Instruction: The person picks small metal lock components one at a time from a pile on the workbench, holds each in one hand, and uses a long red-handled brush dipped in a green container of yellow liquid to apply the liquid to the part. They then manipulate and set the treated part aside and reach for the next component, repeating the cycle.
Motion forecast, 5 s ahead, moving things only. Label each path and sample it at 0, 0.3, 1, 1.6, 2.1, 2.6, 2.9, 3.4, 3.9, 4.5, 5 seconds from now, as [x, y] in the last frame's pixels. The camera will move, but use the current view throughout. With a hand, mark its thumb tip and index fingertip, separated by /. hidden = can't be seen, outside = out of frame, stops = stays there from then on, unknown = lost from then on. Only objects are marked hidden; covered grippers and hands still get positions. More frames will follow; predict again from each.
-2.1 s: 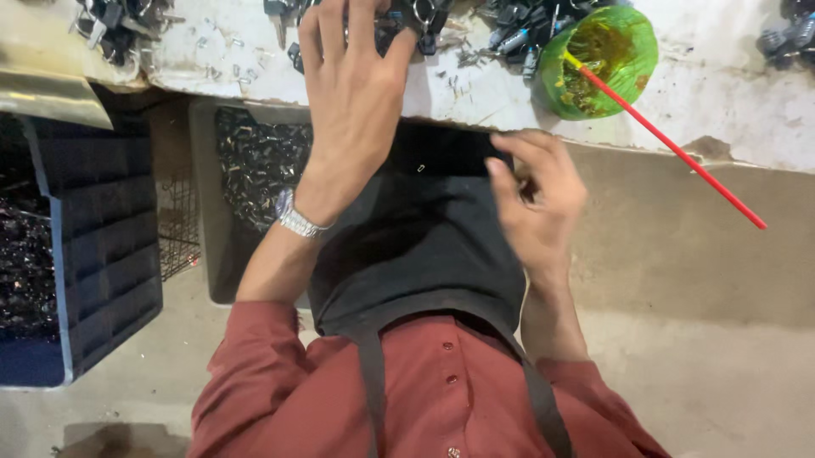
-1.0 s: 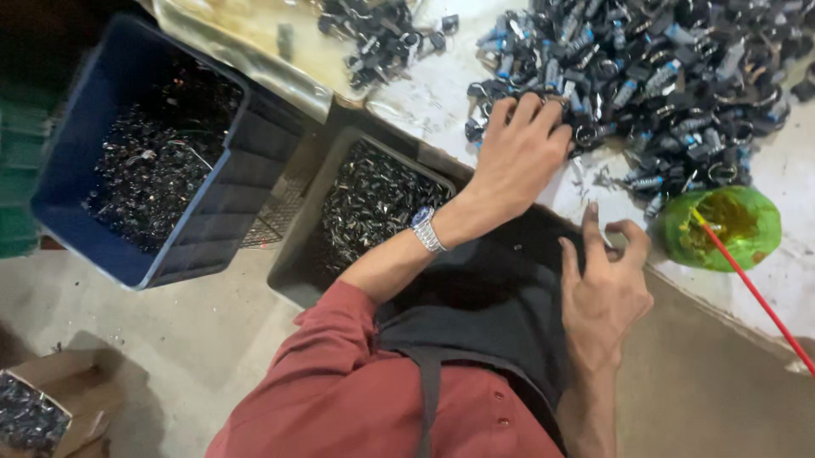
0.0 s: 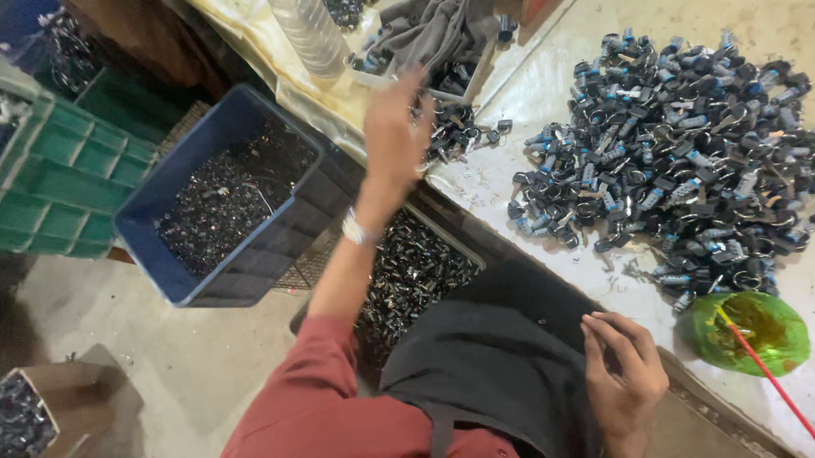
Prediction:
red-handled brush: [772, 379] [772, 379] [772, 379] [772, 379] [772, 379] [772, 379] outside [718, 395] outside outside outside
lock cylinder with key: hidden hidden [556, 214] [609, 319] [618, 344] [607, 325] [620, 329] [619, 318] [563, 285] hidden hidden
left hand: [433, 99]/[425, 71] [520, 253]/[534, 238] [555, 217]/[563, 201] [595, 328]/[618, 298] [609, 357]/[622, 326] [599, 337]/[614, 308] [604, 338]/[621, 313] [609, 331]/[619, 305] [559, 290]/[561, 269] [571, 267]/[566, 254] [570, 266]/[570, 250]
right hand: [589, 325]/[593, 316] [598, 335]/[603, 328] [602, 346]/[611, 341] [619, 348]/[631, 343] [622, 355]/[636, 356] [764, 416]/[782, 406] outside [768, 457]/[740, 428] outside [616, 332]/[636, 319] [628, 331]/[642, 329]

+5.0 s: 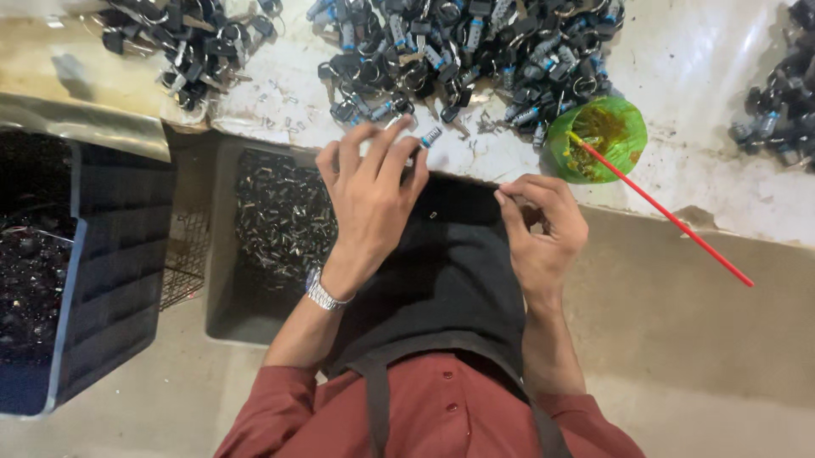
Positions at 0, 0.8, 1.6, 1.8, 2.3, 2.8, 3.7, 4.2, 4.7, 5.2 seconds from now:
red-handled brush: [661, 210] [661, 210] [632, 219] [597, 228] [655, 218] [662, 199] stops
lock cylinder with key: [427, 139] [493, 213] [478, 192] [489, 192] [439, 192] hidden hidden hidden hidden hidden
lock cylinder with key: hidden hidden hidden hidden hidden [374, 134] [437, 188] [457, 213] [453, 170] [475, 207]
left hand: [422, 155]/[413, 140] [477, 228]/[484, 208] [475, 205]/[471, 178] [481, 209]/[480, 183] [430, 209]/[422, 185] [356, 148]/[362, 119] [443, 197]/[441, 175] [471, 215]/[469, 198] [454, 178]/[452, 158] [470, 220]/[470, 186]
right hand: [499, 191]/[508, 185] [499, 226]/[511, 218] [682, 242]/[650, 227] [640, 248]/[617, 232] [697, 264]/[663, 235] [546, 222]/[541, 230] [500, 181]/[503, 172] [487, 211]/[490, 203] [516, 204]/[521, 198] [500, 215]/[508, 206]

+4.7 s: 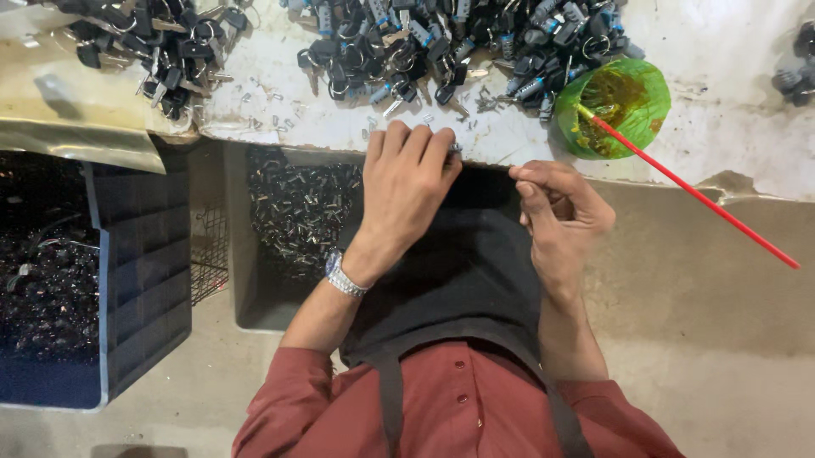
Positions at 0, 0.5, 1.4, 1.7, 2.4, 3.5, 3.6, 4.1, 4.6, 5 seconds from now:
red-handled brush: [688, 187] [688, 187] [679, 194] [673, 195] [663, 213] [474, 307] stops
lock cylinder with key: [452, 151] [476, 191] [478, 184] [469, 181] [473, 184] hidden hidden hidden hidden hidden
lock cylinder with key: hidden hidden hidden hidden hidden [374, 100] [366, 99] [437, 158] [470, 175] [484, 180]
left hand: [454, 160]/[449, 139] [472, 206]/[469, 170] [472, 200]/[472, 168] [473, 197]/[459, 168] [467, 199]/[453, 172] [383, 119]/[367, 99] [371, 115]/[356, 95] [442, 171]/[442, 136] [468, 205]/[460, 173] [469, 209]/[471, 181]
right hand: [523, 183]/[527, 176] [506, 196]/[514, 187] [696, 196]/[651, 174] [734, 202]/[686, 179] [726, 232]/[690, 201] [438, 167]/[440, 157] [441, 174]/[442, 167] [483, 168]/[486, 167] [489, 171]/[496, 164] [496, 180]/[503, 176]

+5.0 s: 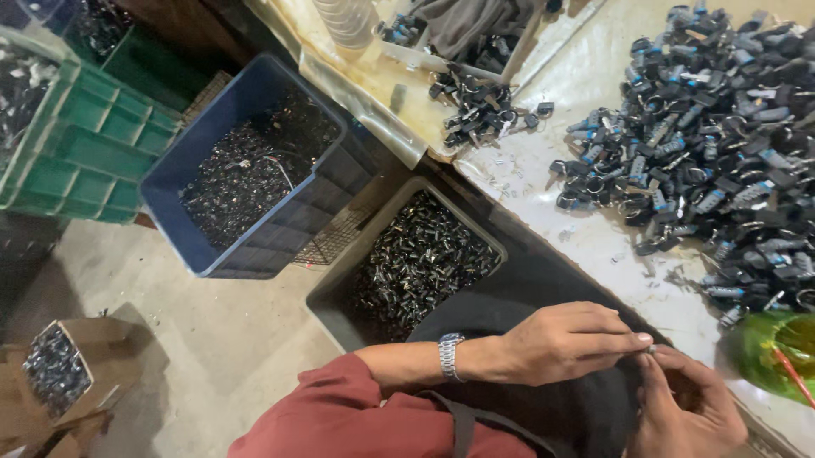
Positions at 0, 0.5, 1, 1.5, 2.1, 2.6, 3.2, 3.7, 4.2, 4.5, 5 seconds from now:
red-handled brush: [800, 383] [800, 383] [800, 383] [800, 383] outside outside outside stops
lock cylinder with key: [643, 349] [641, 359] [628, 328] [637, 327] [673, 354] [660, 343] hidden hidden hidden hidden hidden
lock cylinder with key: hidden hidden hidden hidden hidden hidden hidden [640, 234] [640, 240] [639, 243] [620, 271]
left hand: [621, 360]/[646, 338] [635, 375]/[650, 347] [619, 342]/[631, 310] [622, 336]/[646, 311] [658, 366]/[669, 340] [644, 349]/[653, 323] [669, 257]/[695, 237] [603, 253]/[633, 232] [628, 253]/[643, 221] [628, 252]/[646, 231] [616, 282]/[618, 255]
right hand: [644, 359]/[656, 361] [671, 387]/[675, 381] [642, 341]/[658, 324] outside outside outside [717, 418]/[713, 413] [639, 324]/[672, 301] [679, 329]/[685, 325] [674, 333]/[687, 317] [684, 349]/[691, 337]

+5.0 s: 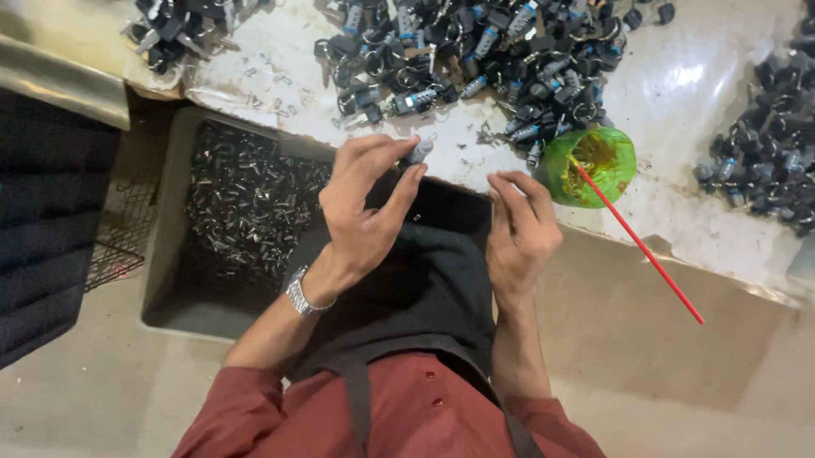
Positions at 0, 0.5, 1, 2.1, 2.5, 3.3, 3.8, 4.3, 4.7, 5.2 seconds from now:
red-handled brush: [637, 239] [637, 239] [637, 239] [637, 239] [637, 239] [584, 245] [572, 254] [633, 239] stops
lock cylinder with key: [418, 153] [445, 186] [452, 189] [484, 213] [479, 215] [494, 203] [487, 205] hidden hidden hidden
lock cylinder with key: hidden [418, 102] [418, 102] [418, 102] [418, 102] [418, 102] [418, 102] [418, 102] [426, 112] [434, 174]
left hand: [419, 165]/[408, 137] [429, 192]/[448, 180] [448, 205]/[451, 175] [470, 230]/[476, 207] [470, 229]/[472, 206] [486, 219]/[489, 195] [482, 216]/[485, 192] [399, 189]/[405, 164] [424, 123]/[424, 102] [435, 185]/[431, 153]
right hand: [493, 192]/[495, 181] [480, 179]/[486, 171] [493, 177]/[497, 170] [492, 221]/[503, 219] [615, 249]/[615, 235] [613, 275]/[602, 256] [607, 278]/[596, 259] [613, 227]/[604, 219] [450, 206]/[475, 165] [482, 184]/[486, 173]

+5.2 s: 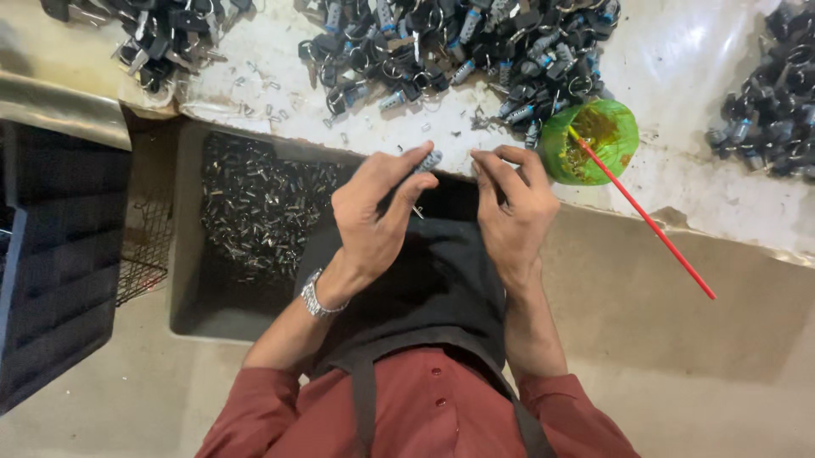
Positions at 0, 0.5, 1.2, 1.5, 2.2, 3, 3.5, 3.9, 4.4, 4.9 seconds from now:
red-handled brush: [641, 212] [641, 212] [640, 216] [648, 205] [592, 229] [646, 213] stops
lock cylinder with key: [427, 163] [474, 199] [484, 207] [477, 196] [476, 189] hidden hidden hidden hidden hidden
lock cylinder with key: [395, 99] [395, 99] [395, 99] [395, 99] [395, 99] [395, 99] [373, 127] [382, 150] [438, 183] [466, 202]
left hand: [429, 174]/[422, 142] [471, 217]/[466, 188] [479, 220]/[478, 194] [474, 209]/[471, 182] [476, 203]/[473, 176] [395, 149]/[385, 117] [374, 139]/[358, 119] [380, 160]/[384, 128] [435, 198]/[432, 165] [461, 222]/[458, 191]
right hand: [480, 168]/[482, 157] [488, 198]/[496, 191] [660, 224]/[640, 201] [692, 234]/[661, 212] [627, 256]/[613, 236] [590, 201]/[580, 202] [446, 187]/[459, 136] [478, 170]/[483, 164] [483, 182]/[485, 172] [484, 197]/[493, 191]

